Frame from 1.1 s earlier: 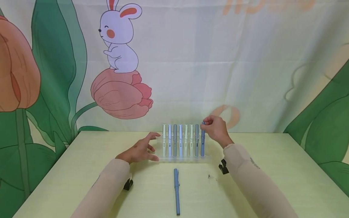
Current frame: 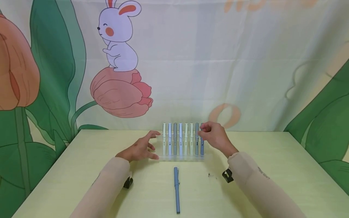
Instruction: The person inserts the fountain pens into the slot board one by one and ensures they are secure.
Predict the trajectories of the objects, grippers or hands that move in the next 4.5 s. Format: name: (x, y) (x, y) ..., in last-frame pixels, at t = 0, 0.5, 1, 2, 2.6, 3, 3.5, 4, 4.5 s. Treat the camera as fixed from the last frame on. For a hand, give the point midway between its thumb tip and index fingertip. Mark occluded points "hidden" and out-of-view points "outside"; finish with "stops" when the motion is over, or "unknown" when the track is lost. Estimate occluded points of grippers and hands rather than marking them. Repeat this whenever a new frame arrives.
blue fountain pen: (177, 190) (177, 190) (177, 190) (177, 191) (182, 189) (185, 186) (188, 180) (195, 167) (204, 151)
right hand: (197, 129) (188, 144) (181, 154) (175, 165) (175, 164) (178, 160) (183, 153) (190, 142) (199, 129)

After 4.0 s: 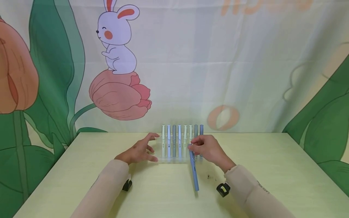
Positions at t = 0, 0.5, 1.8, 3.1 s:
blue fountain pen: (194, 168) (203, 152) (208, 136) (207, 141)
right hand: (189, 143) (198, 130) (205, 118) (203, 125)

